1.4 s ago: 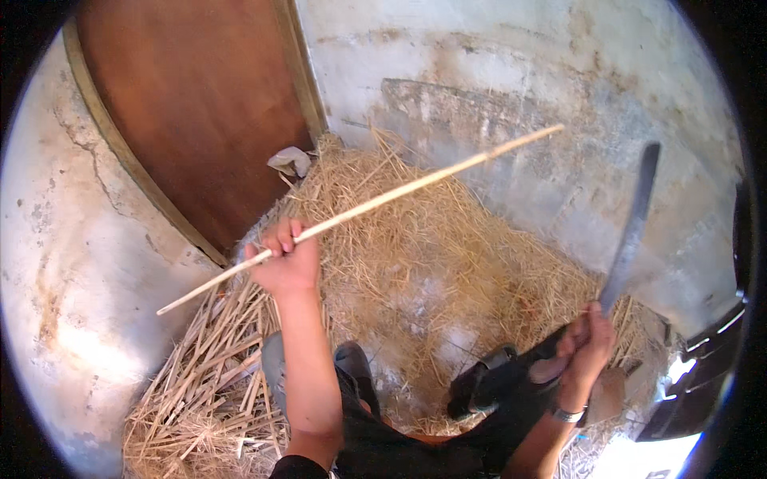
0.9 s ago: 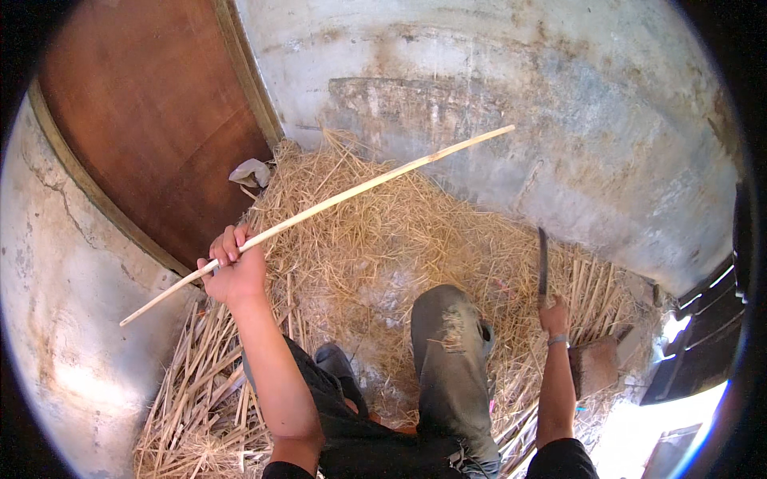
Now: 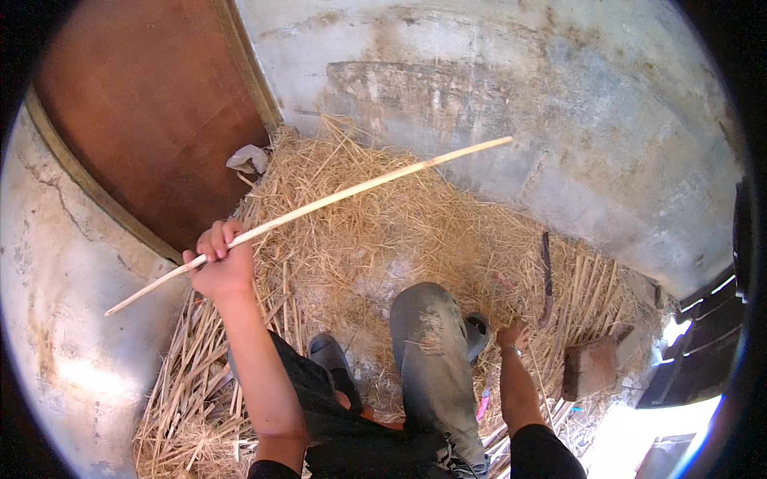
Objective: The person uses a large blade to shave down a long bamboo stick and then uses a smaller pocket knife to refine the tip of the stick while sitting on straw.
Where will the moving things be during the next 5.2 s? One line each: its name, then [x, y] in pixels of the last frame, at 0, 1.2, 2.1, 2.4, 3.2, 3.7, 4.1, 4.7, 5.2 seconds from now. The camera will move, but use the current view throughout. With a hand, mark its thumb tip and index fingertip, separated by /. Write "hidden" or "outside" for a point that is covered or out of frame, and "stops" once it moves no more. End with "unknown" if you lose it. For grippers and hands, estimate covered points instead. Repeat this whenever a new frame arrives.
long thin bamboo stick: [309, 207] [305, 215] [294, 213] [265, 210] [282, 200] [294, 200] [301, 198] [283, 211] [282, 223]
left hand: [185, 250]/[201, 258] [178, 249]/[195, 260] [164, 259]/[180, 270] [151, 271]/[166, 282] [162, 257]/[177, 270] [166, 255]/[182, 268] [167, 252]/[182, 265] [160, 259]/[174, 272] [170, 257]/[187, 266]
right hand: [503, 330]/[520, 318] [464, 382]/[472, 364] [509, 400]/[513, 401] [504, 404]/[513, 403] [466, 414]/[479, 403] [481, 394]/[509, 390] [466, 416]/[480, 394] [502, 401]/[530, 385] [492, 406]/[503, 395]

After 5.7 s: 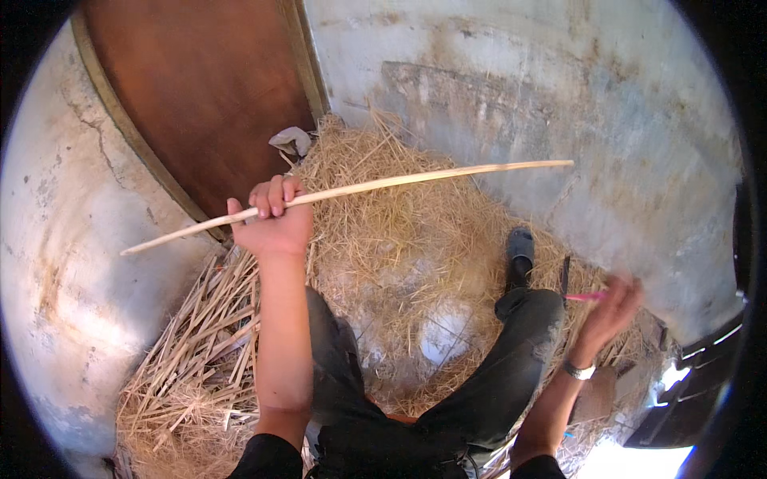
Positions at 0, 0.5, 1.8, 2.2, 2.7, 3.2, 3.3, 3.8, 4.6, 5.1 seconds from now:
long thin bamboo stick: [348, 189] [394, 235] [458, 286] [452, 296] [445, 290] [440, 276] [439, 277] [436, 270] [468, 299] [421, 251]
small pink-handled knife: [599, 296] [493, 225] [585, 333] [717, 283] [679, 277] hidden [681, 273] [513, 252] [470, 303] [434, 266]
left hand: [231, 198]/[253, 210] [297, 257]/[321, 253] [377, 355]/[384, 341] [366, 355]/[375, 343] [363, 351]/[374, 340] [361, 348]/[371, 339] [364, 348]/[373, 339] [370, 348]/[379, 340] [395, 361]/[395, 350] [388, 337]/[394, 316]
right hand: [619, 280]/[620, 276] [480, 195]/[477, 212] [572, 310]/[580, 311] [709, 264]/[709, 258] [680, 255]/[677, 251] unknown

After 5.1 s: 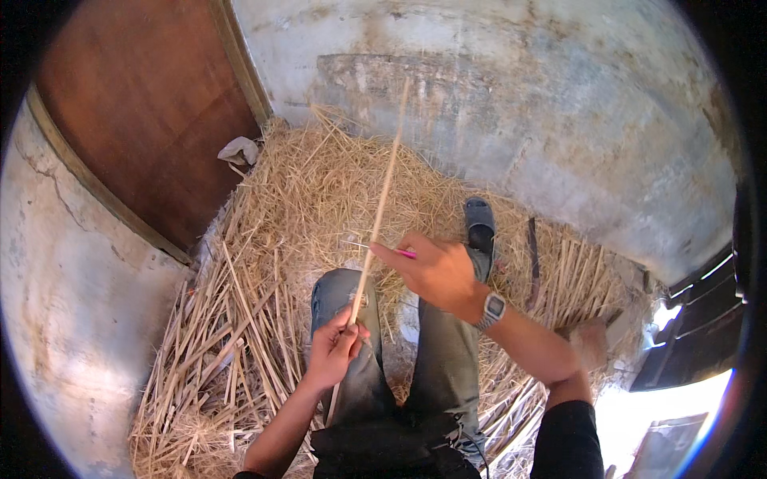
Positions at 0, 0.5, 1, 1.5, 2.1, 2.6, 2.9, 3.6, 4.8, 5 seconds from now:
long thin bamboo stick: [374, 237] [340, 215] [339, 187] [329, 200] [321, 196] [318, 173] [334, 174] [345, 175] [334, 175] [334, 183]
small pink-handled knife: [389, 250] [315, 240] [368, 97] [325, 234] [311, 190] [303, 203] [368, 144] [341, 174] [346, 138] [321, 200]
left hand: [357, 329]/[360, 307] [323, 325]/[321, 298] [306, 280]/[319, 258] [318, 250]/[331, 245] [312, 242]/[325, 223] [304, 237]/[318, 230] [320, 247]/[325, 218] [332, 255]/[335, 220] [320, 254]/[323, 214] [322, 254]/[329, 213]
right hand: [405, 262]/[377, 245] [335, 252]/[306, 241] [381, 116]/[362, 95] [358, 235]/[328, 220] [333, 205]/[313, 182] [322, 221]/[305, 197] [359, 156]/[370, 116] [370, 185]/[351, 167] [357, 174]/[337, 147] [348, 206]/[327, 186]

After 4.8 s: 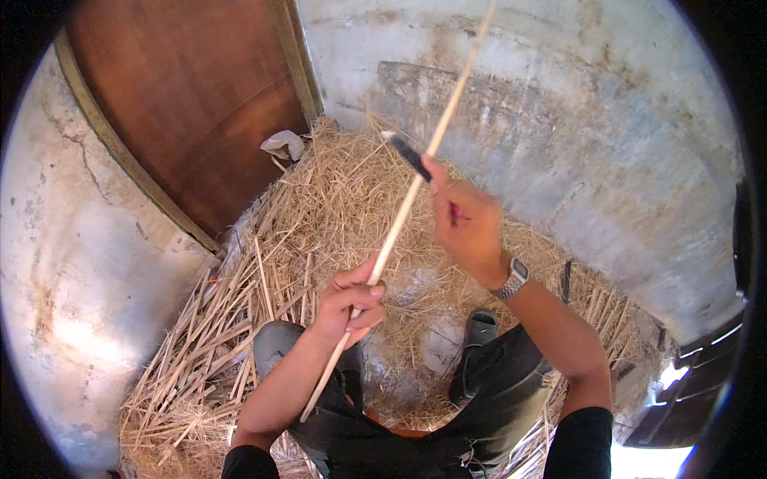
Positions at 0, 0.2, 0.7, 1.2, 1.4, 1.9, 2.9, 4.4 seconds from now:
long thin bamboo stick: [404, 211] [402, 219] [402, 225] [409, 214] [399, 218] [393, 212] [402, 215] [434, 251]
small pink-handled knife: [423, 172] [385, 236] [384, 236] [425, 196] [385, 244] [424, 239] [427, 219] [493, 183]
left hand: [375, 293]/[386, 251] [378, 293]/[391, 250] [384, 296]/[398, 254] [375, 308]/[392, 251] [373, 310]/[391, 250] [374, 300]/[386, 244] [380, 277]/[384, 242] [397, 312]/[407, 277]
right hand: [428, 213]/[413, 182] [413, 246]/[395, 223] [413, 252]/[395, 231] [425, 238]/[417, 235] [416, 265]/[402, 255] [424, 252]/[428, 238] [428, 236]/[431, 234] [471, 194]/[466, 198]

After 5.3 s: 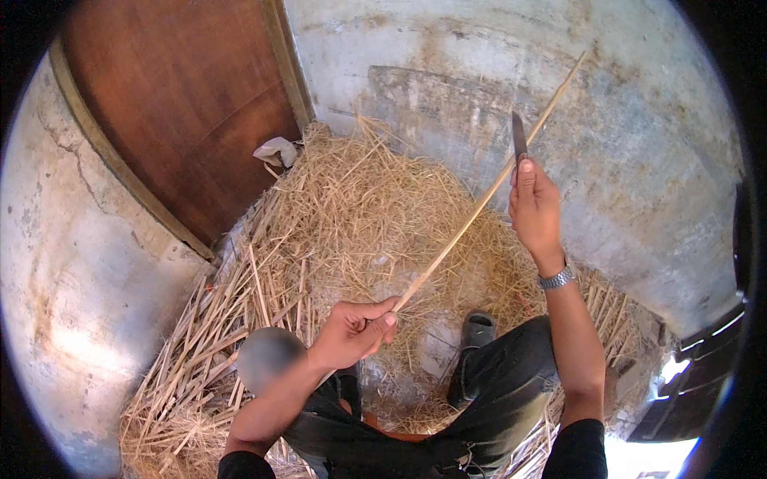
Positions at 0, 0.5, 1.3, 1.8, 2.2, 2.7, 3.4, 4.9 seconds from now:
long thin bamboo stick: [448, 247] [419, 234] [411, 216] [409, 213] [400, 217] [407, 215] [406, 215] [395, 205]
small pink-handled knife: [521, 158] [424, 225] [437, 186] [440, 169] [402, 225] [426, 185] [414, 197] [424, 236]
left hand: [389, 320]/[404, 302] [385, 307]/[394, 289] [371, 297]/[381, 281] [374, 296]/[382, 283] [366, 299]/[372, 289] [372, 290]/[377, 282] [374, 291]/[385, 281] [363, 285]/[365, 265]
right hand: [522, 166]/[507, 180] [428, 233]/[439, 246] [443, 200]/[444, 203] [442, 179]/[445, 191] [411, 234]/[421, 243] [432, 197]/[440, 213] [421, 206]/[429, 219] [406, 271]/[413, 253]

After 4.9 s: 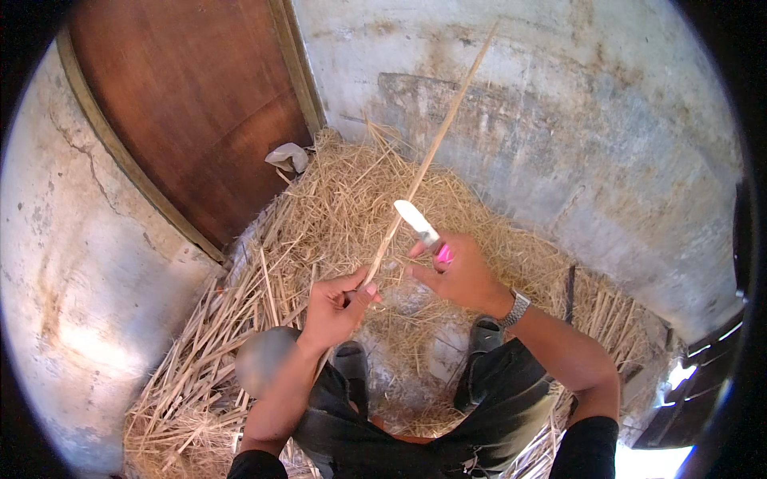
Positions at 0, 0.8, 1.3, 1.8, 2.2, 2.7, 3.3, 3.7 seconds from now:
long thin bamboo stick: [403, 210] [422, 229] [414, 220] [424, 237] [408, 266] [415, 259] [389, 266] [423, 259]
small pink-handled knife: [431, 239] [414, 260] [444, 225] [448, 237] [435, 245] [399, 278] [431, 218] [534, 162]
left hand: [371, 286]/[374, 267] [389, 298]/[386, 273] [378, 294]/[379, 267] [394, 305]/[402, 278] [393, 303]/[412, 290] [390, 301]/[410, 289] [372, 299]/[383, 268] [382, 323]/[402, 300]
right hand: [413, 273]/[421, 256] [400, 273]/[415, 274] [415, 246]/[432, 249] [422, 237]/[425, 257] [410, 257]/[416, 276] [403, 289]/[426, 292] [430, 227]/[450, 223] [533, 166]/[516, 189]

